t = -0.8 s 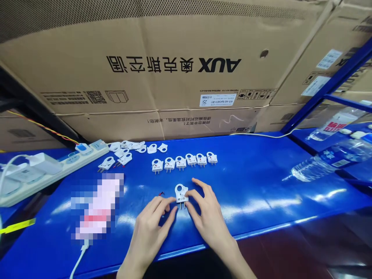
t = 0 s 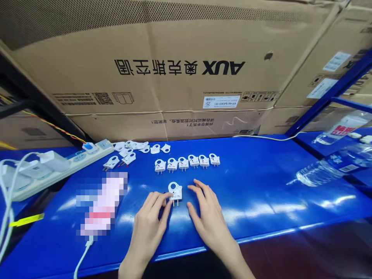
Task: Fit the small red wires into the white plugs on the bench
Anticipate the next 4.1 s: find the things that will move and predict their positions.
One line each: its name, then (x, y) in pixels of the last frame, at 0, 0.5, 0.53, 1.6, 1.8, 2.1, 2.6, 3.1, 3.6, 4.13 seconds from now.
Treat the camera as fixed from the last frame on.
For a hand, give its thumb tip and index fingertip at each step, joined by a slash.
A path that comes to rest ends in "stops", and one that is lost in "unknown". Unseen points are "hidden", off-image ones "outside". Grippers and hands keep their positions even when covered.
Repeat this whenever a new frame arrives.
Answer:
white plug with ring: (176, 192) (148, 178) (146, 177) (145, 168) stops
white plug with ring: (160, 165) (160, 165) (160, 165) (160, 171) (162, 177) (173, 182) (188, 188) (185, 193) (183, 193) (181, 195)
left hand: (170, 201)/(172, 195) (143, 182)/(144, 180) (142, 181)/(143, 180) (155, 180)/(159, 175) (158, 185)/(162, 182) (168, 193)/(175, 187) (175, 197)/(179, 192) (178, 197)/(179, 199) (178, 198)/(179, 201) (177, 198)/(177, 204)
right hand: (192, 202)/(188, 187) (190, 203)/(186, 188) (190, 204)/(186, 189) (190, 203)/(185, 190) (190, 203)/(186, 189) (190, 203)/(186, 187) (192, 201)/(189, 189) (192, 203)/(187, 197) (189, 202)/(186, 196) (187, 204)/(183, 197)

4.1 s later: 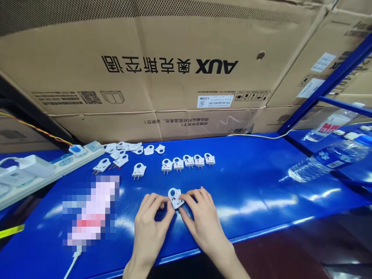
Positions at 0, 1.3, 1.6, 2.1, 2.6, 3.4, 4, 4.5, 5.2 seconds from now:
white plug with ring: (176, 198) (181, 192) (180, 192) (153, 176) (151, 169) stops
white plug with ring: (167, 165) (167, 165) (167, 165) (167, 165) (167, 165) (166, 166) (170, 173) (171, 180) (172, 177)
left hand: (172, 201)/(172, 207) (177, 203)/(178, 193) (178, 203)/(180, 196) (150, 184)/(150, 181) (145, 172)/(147, 169) (165, 169)/(165, 168) (170, 178)/(171, 176) (171, 188)/(170, 186) (167, 182)/(165, 186)
right hand: (183, 206)/(178, 200) (191, 199)/(187, 188) (191, 200)/(187, 187) (190, 201)/(185, 190) (189, 202)/(183, 195) (180, 180)/(175, 174) (178, 180)/(173, 171) (179, 187)/(175, 183) (180, 184)/(177, 182)

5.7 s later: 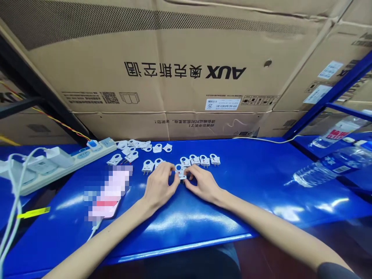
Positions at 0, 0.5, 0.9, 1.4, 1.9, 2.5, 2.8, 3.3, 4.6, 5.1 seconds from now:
white plug with ring: (181, 172) (179, 173) (179, 173) (181, 170) (180, 170) (180, 171) (175, 165) (170, 162) stops
left hand: (175, 173)/(174, 173) (175, 177)/(173, 182) (175, 174)/(173, 180) (176, 170)/(176, 175) (169, 188)/(166, 195) (175, 183)/(173, 186) (196, 219)/(187, 227) (196, 205)/(189, 213) (179, 170)/(179, 174) (178, 171)/(178, 177)
right hand: (186, 180)/(185, 177) (186, 180)/(183, 176) (186, 180)/(183, 176) (186, 177)/(184, 174) (186, 177)/(185, 174) (186, 177)/(184, 174) (180, 170)/(180, 167) (177, 167)/(177, 161) (190, 171)/(187, 169) (188, 173)/(186, 170)

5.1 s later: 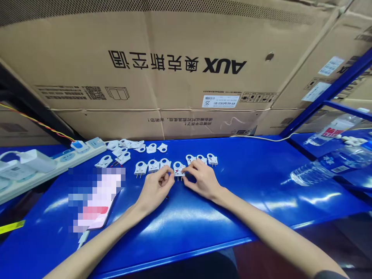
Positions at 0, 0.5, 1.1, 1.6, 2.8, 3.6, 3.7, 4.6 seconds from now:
white plug with ring: (179, 169) (179, 163) stops
white plug with ring: (190, 158) (190, 158) (191, 160) (192, 161) (181, 175) (190, 160) stops
left hand: (174, 175)/(173, 180) (172, 194)/(170, 199) (175, 188)/(169, 197) (174, 174)/(172, 184) (179, 178)/(177, 181) (178, 192)/(176, 196) (179, 190)/(176, 195) (184, 189)/(183, 192)
right hand: (184, 175)/(182, 172) (183, 167)/(182, 164) (190, 162)/(189, 158) (197, 167)/(196, 164) (187, 181)/(185, 179) (193, 164)/(193, 162) (193, 165)/(192, 162) (208, 166)/(205, 163)

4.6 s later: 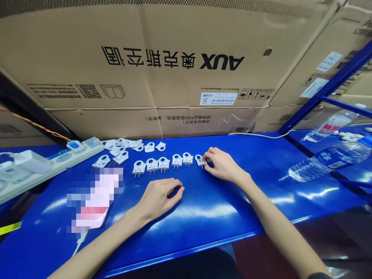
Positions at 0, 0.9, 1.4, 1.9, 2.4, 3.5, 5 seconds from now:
white plug with ring: (201, 160) (179, 172) (190, 159) (199, 156) stops
white plug with ring: (211, 157) (211, 157) (211, 157) (211, 156) (211, 156) (180, 171) (210, 156)
left hand: (182, 187)/(182, 190) (174, 175)/(173, 176) (177, 178)/(176, 182) (179, 185)/(178, 190) (175, 180)/(172, 189) (175, 174)/(174, 177) (172, 174)/(170, 177)
right hand: (206, 163)/(204, 161) (185, 177)/(183, 177) (194, 163)/(193, 163) (202, 159)/(201, 158) (217, 160)/(214, 155) (190, 173)/(186, 172) (211, 159)/(209, 155)

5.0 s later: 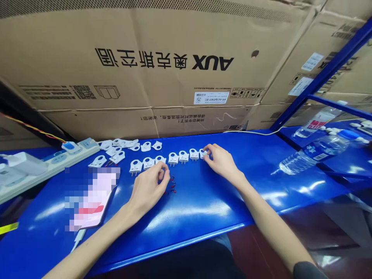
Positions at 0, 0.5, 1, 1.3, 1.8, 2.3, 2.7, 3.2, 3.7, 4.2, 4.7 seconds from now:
bunch of small red wires: (173, 188) (162, 193) (164, 184) (166, 178) (168, 174) stops
left hand: (167, 171)/(166, 174) (151, 202)/(148, 199) (159, 186)/(162, 186) (162, 181)/(166, 178) (164, 196)/(160, 182) (168, 203)/(168, 184) (170, 204)/(168, 184) (164, 203)/(160, 182) (126, 201)/(139, 181) (129, 202)/(142, 181) (152, 204)/(141, 179)
right hand: (206, 156)/(203, 152) (170, 209)/(169, 207) (172, 197)/(166, 192) (172, 193)/(168, 186) (177, 199)/(175, 181) (173, 207)/(176, 182) (173, 205)/(176, 181) (186, 196)/(190, 171) (218, 183)/(199, 165) (215, 184)/(199, 166) (192, 194)/(192, 173)

